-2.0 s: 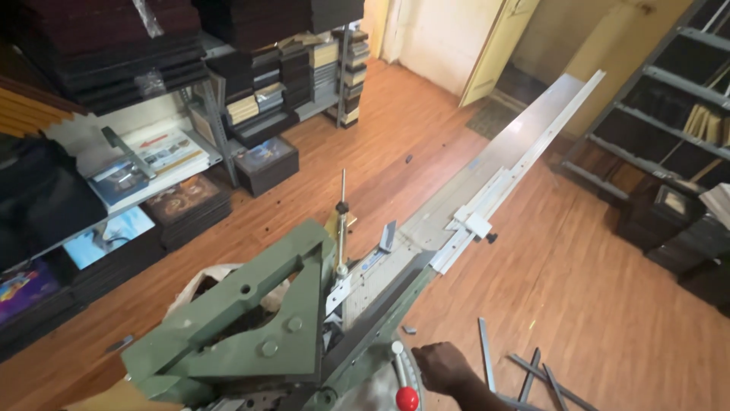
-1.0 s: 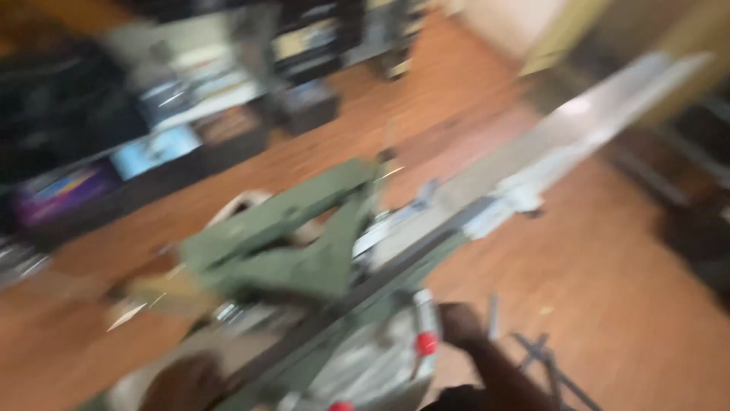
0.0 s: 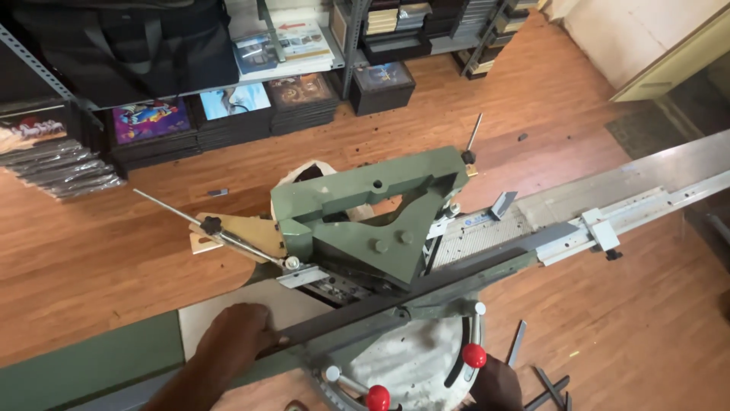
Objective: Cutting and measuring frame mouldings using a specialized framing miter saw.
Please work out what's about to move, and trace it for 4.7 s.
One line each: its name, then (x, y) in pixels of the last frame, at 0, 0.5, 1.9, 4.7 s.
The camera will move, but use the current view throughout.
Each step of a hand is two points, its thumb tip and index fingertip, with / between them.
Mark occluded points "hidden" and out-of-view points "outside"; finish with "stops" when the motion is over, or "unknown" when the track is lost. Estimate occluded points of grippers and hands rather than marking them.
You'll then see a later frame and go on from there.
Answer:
long dark grey moulding strip: (359, 311) (357, 315) (347, 312) (317, 308)
feed lever with red ball knob: (490, 380) hidden (495, 347) (486, 386)
green triangular cutter head: (376, 223) (369, 217) (373, 222) (368, 238)
left hand: (285, 341)/(259, 339) (287, 346)/(261, 345) (287, 340)/(259, 339) (271, 323)/(259, 319)
right hand: (472, 368)/(468, 357) (472, 359)/(472, 354) (477, 346)/(482, 341) (567, 238)/(554, 231)

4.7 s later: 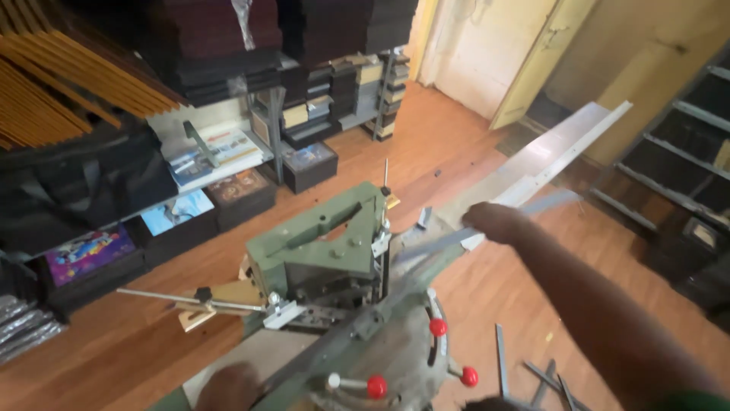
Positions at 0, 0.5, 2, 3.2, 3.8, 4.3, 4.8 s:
long dark grey moulding strip: (302, 363) (343, 329) (333, 342) (311, 375) stops
short grey mitred moulding piece: (485, 227) (440, 363) (373, 382) stops
feed lever with red ball knob: (468, 376) hidden (449, 384) outside (467, 372) (466, 378) (470, 381)
green triangular cutter head: (325, 245) (325, 245) (325, 245) (301, 269) (312, 272) (311, 264) (315, 271)
left hand: (263, 392)/(250, 393) (327, 335)/(333, 319) (250, 405)/(250, 402) outside outside outside outside
right hand: (479, 230)/(469, 228) (449, 357)/(444, 347) (443, 399)/(441, 375) (448, 382)/(449, 376) (450, 372)/(451, 369) (448, 378)/(453, 373) (450, 367)/(452, 361)

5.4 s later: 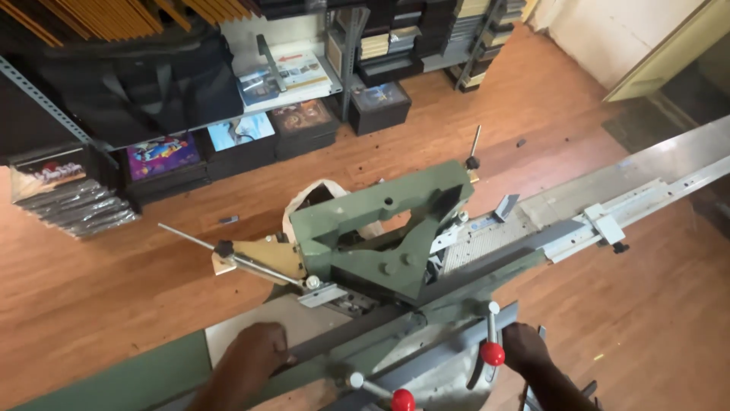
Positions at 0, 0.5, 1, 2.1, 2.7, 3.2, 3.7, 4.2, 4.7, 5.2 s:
long dark grey moulding strip: (348, 332) (343, 335) (344, 339) (343, 328) (338, 336) (341, 326) (343, 317) (346, 310) (386, 290) (384, 295)
short grey mitred moulding piece: hidden (490, 262) (490, 262) (490, 262) (490, 262) (488, 244) (519, 251) (635, 216) (465, 355) (429, 386)
feed lever with red ball knob: (519, 344) (511, 378) (504, 410) (515, 342) (490, 407) outside outside outside outside outside
green triangular cutter head: (386, 234) (382, 229) (378, 224) (381, 234) (370, 221) (386, 213) stops

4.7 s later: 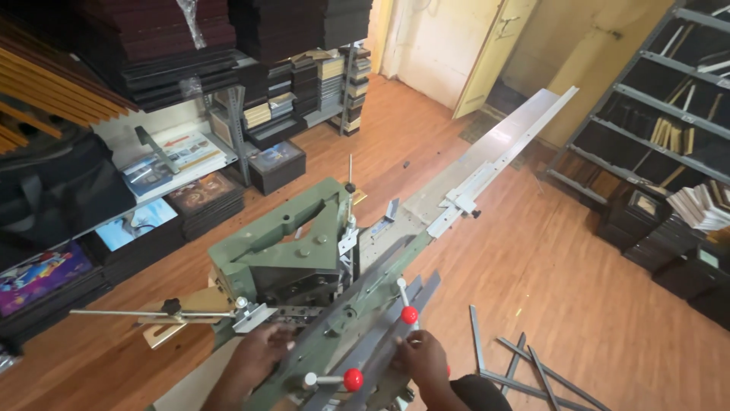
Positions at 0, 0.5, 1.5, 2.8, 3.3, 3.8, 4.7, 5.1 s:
long dark grey moulding strip: (325, 316) (328, 324) (299, 364) (298, 373) (295, 375) (291, 372) (296, 374) (289, 376)
short grey mitred moulding piece: (396, 337) (376, 366) stops
feed lever with red ball knob: (442, 372) (441, 382) (436, 383) (445, 353) (437, 388) (445, 348) (446, 329) (443, 365)
green triangular cutter head: (287, 242) (287, 242) (281, 260) (290, 267) (279, 263) (290, 269) (296, 273) (282, 265)
left hand: (286, 348)/(289, 335) (268, 364)/(269, 367) outside outside stops
right hand: (401, 342)/(405, 345) (426, 369)/(430, 375) (426, 377)/(426, 371) (429, 361)/(435, 354) (426, 362)/(433, 357) (431, 355)/(439, 351) (425, 342)/(424, 326) (431, 364)/(432, 359)

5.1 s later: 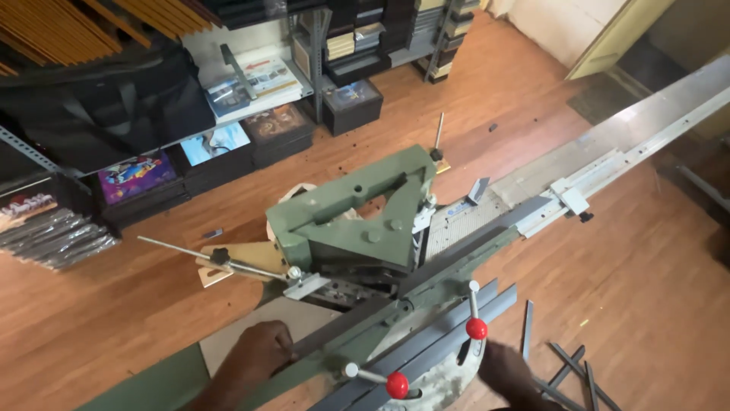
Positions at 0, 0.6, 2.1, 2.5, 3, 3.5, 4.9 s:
long dark grey moulding strip: (340, 325) (348, 334) (351, 316) (372, 304) (381, 284) (366, 286) (344, 326)
short grey mitred moulding piece: (473, 243) (473, 243) (525, 216) (603, 317) (460, 342) (453, 344) (442, 362)
feed lever with red ball knob: (497, 364) (520, 345) (509, 383) (509, 383) hidden hidden (498, 366)
green triangular cutter head: (357, 217) (376, 235) (378, 219) (378, 219) (378, 219) (378, 219) (364, 225)
left hand: (293, 355)/(284, 353) (298, 360)/(290, 356) (293, 348)/(299, 335) (308, 338)/(302, 329) (319, 315)/(330, 304) (279, 324)/(280, 325) (279, 367)/(271, 360)
right hand: (480, 354)/(481, 348) (488, 337)/(488, 319) (515, 220)/(503, 216) (611, 316)/(609, 295) (463, 331)/(476, 335) (453, 343)/(460, 346) (488, 360)/(489, 359)

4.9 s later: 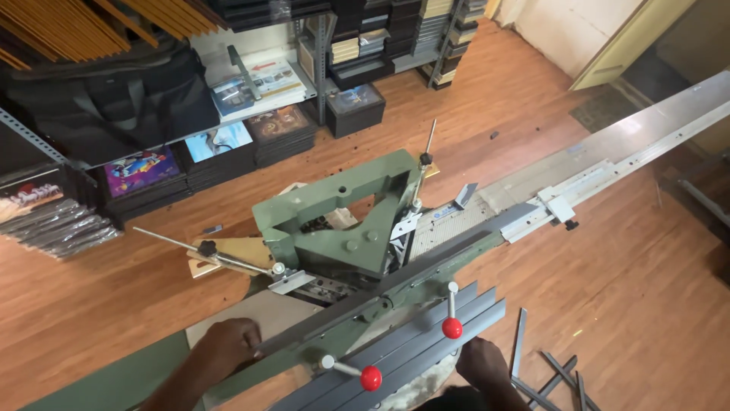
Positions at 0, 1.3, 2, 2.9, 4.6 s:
feed lever with red ball knob: (477, 360) (468, 374) (479, 359) (500, 330) (483, 339)
green triangular cutter head: (342, 219) (337, 215) (343, 217) (346, 228) (347, 205)
right hand: (468, 354)/(469, 354) (464, 342)/(468, 335) (457, 328)/(459, 312) (472, 322)/(475, 312) (465, 231)/(466, 221)

